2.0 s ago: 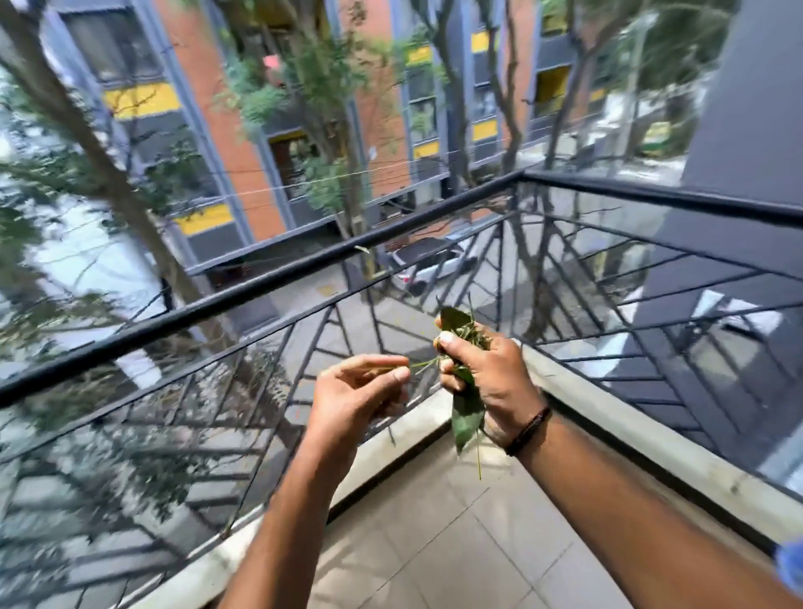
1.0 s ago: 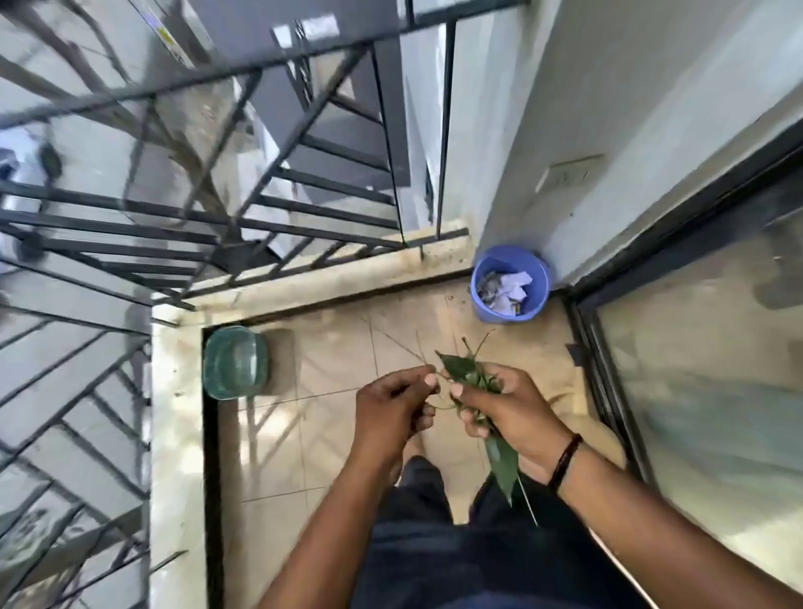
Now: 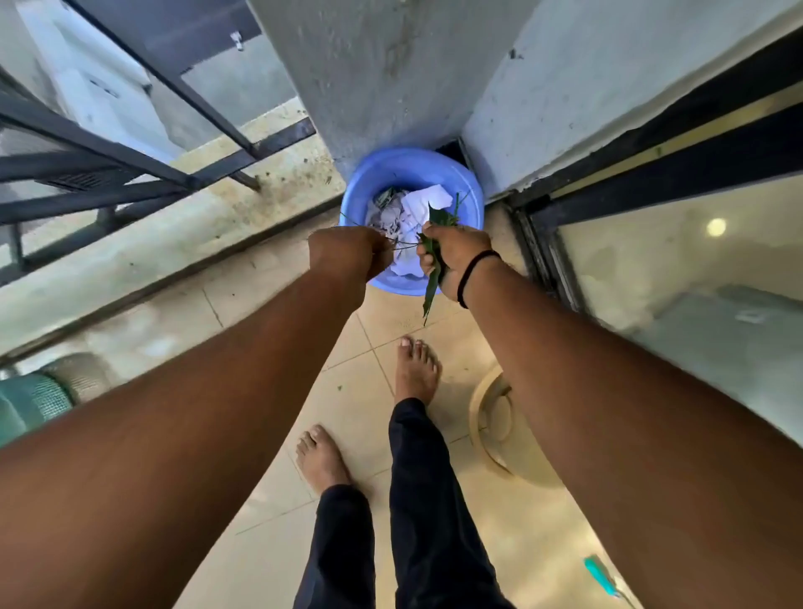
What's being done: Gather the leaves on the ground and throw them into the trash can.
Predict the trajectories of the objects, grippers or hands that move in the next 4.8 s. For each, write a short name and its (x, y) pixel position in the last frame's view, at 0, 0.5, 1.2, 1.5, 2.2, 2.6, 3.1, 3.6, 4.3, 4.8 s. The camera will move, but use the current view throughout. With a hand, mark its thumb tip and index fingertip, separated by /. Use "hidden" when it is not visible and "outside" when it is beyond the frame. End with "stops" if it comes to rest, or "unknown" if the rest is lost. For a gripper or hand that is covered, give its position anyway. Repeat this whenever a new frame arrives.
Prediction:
small bunch of leaves and twigs: (434, 249) (407, 236) (407, 236) (407, 236) (407, 236) hidden hidden hidden hidden hidden
left hand: (385, 244)/(380, 235) (373, 247)/(372, 254) (344, 243)/(376, 260) (353, 261)/(384, 278) (477, 540)/(490, 563) outside outside outside outside outside
right hand: (423, 234)/(425, 237) (453, 217)/(439, 228) (454, 203)/(437, 185) (450, 247)/(435, 225) (536, 541)/(525, 523) outside outside outside outside outside

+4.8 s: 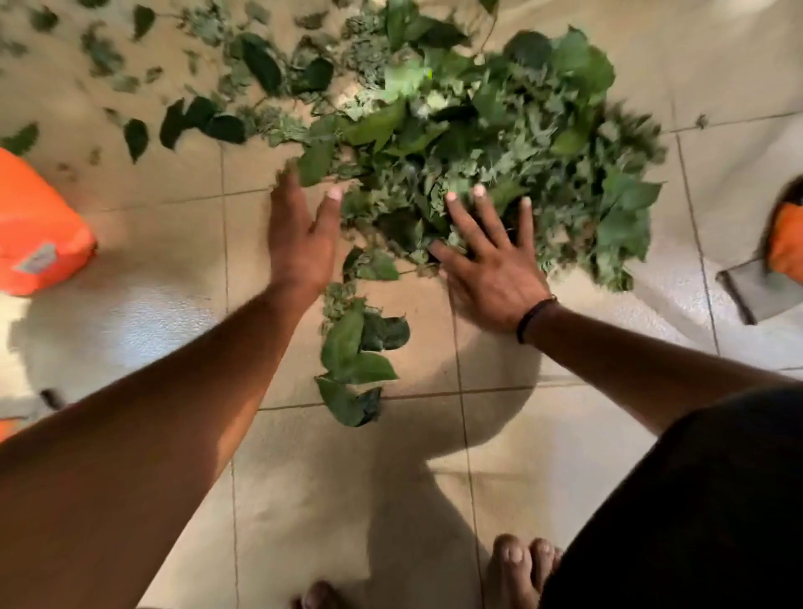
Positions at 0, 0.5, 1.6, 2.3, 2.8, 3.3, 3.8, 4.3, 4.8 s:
pile of green and dried leaves: (483, 157) (495, 148) (473, 156) (460, 157) (462, 159) (462, 159) (462, 159) (467, 158) (459, 159)
single broad green leaf: outside outside outside outside outside outside (712, 94) (651, 54) hidden
left hand: (336, 202)/(286, 174) (414, 343)/(356, 328) (428, 331)/(320, 238) unknown
right hand: (450, 273)/(434, 248) (470, 263)/(432, 226) (561, 207)/(611, 179) (597, 150)/(629, 112) unknown

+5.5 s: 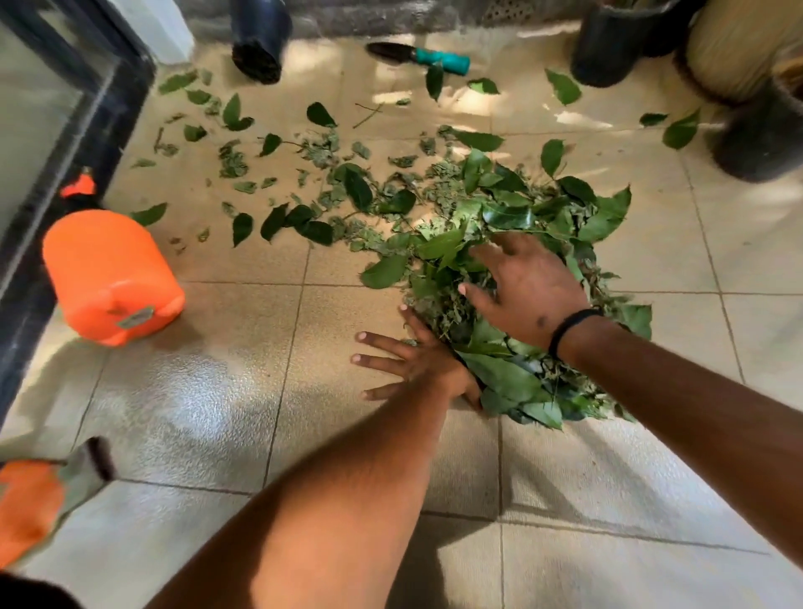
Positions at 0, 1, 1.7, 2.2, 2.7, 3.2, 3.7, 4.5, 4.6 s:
pile of green and dried leaves: (521, 295) (462, 267) (462, 267) (462, 267) (471, 258) (487, 267) (487, 267) (504, 292) (507, 293)
left hand: (496, 381)/(400, 312) (320, 348)/(276, 283) (243, 229)/(201, 220) (206, 204)/(160, 207) (343, 226)/(338, 206) (323, 310)/(320, 278) (341, 394)/(329, 296) (369, 452)/(343, 321) (370, 451)/(343, 321)
right hand: (466, 282)/(481, 252) (323, 321)/(332, 292) (332, 322)/(339, 291) (330, 322)/(339, 290) (330, 321)/(339, 292) (335, 328)/(339, 290) (341, 335)/(337, 295) (494, 270)/(514, 215) (503, 276)/(512, 235)

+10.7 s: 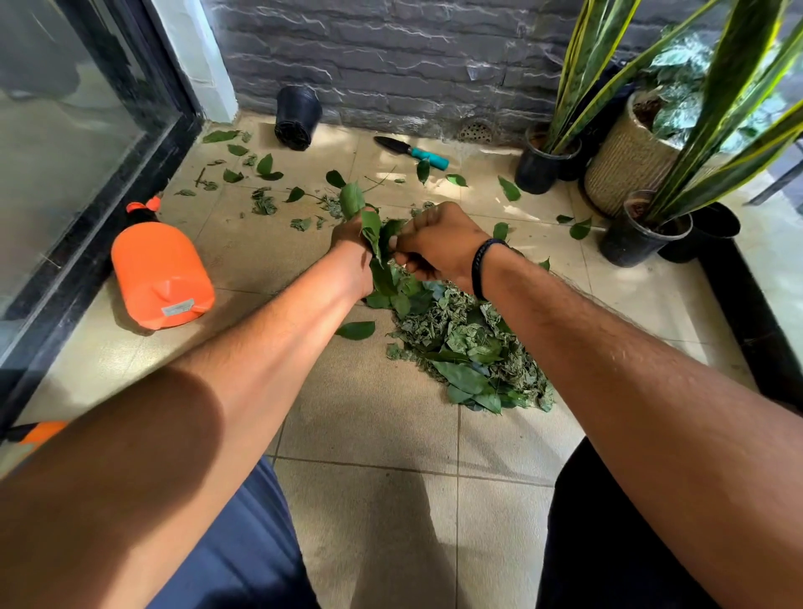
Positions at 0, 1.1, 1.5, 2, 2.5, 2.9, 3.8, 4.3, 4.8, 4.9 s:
pile of green and dried leaves: (464, 339) (474, 308) (478, 301) (488, 295) stops
handful of broad green leaves: (374, 245) (378, 285) (402, 289) (363, 255) (360, 259) (376, 419) hidden hidden hidden hidden
handful of dried and green leaves: hidden hidden hidden (458, 224) (458, 219) (485, 378) hidden hidden hidden hidden
left hand: (350, 239)/(354, 237) (387, 272)/(384, 271) (407, 272)/(401, 265) (372, 240)/(372, 242) (378, 237)/(383, 239) (389, 379)/(391, 385) unknown
right hand: (393, 247)/(394, 249) (391, 336)/(381, 313) (407, 313)/(407, 303) (471, 211)/(459, 202) (476, 203)/(476, 195) (502, 370)/(492, 347) unknown

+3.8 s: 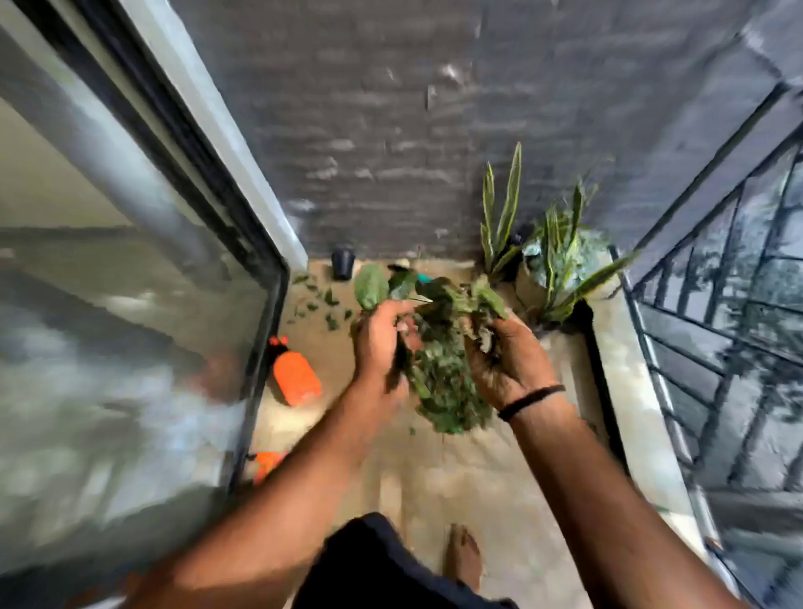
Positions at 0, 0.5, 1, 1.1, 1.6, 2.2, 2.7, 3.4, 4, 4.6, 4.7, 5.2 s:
handful of broad green leaves: (386, 314) (403, 251) (546, 299) (623, 373) outside hidden hidden outside outside outside stops
handful of dried and green leaves: (467, 311) (531, 231) (712, 371) outside outside hidden hidden outside outside outside stops
left hand: (405, 302)/(400, 310) (413, 226)/(398, 229) (593, 299)/(576, 294) (684, 385)/(659, 376) unknown
right hand: (470, 314)/(469, 289) (524, 225)/(526, 199) (761, 381)/(787, 357) outside unknown

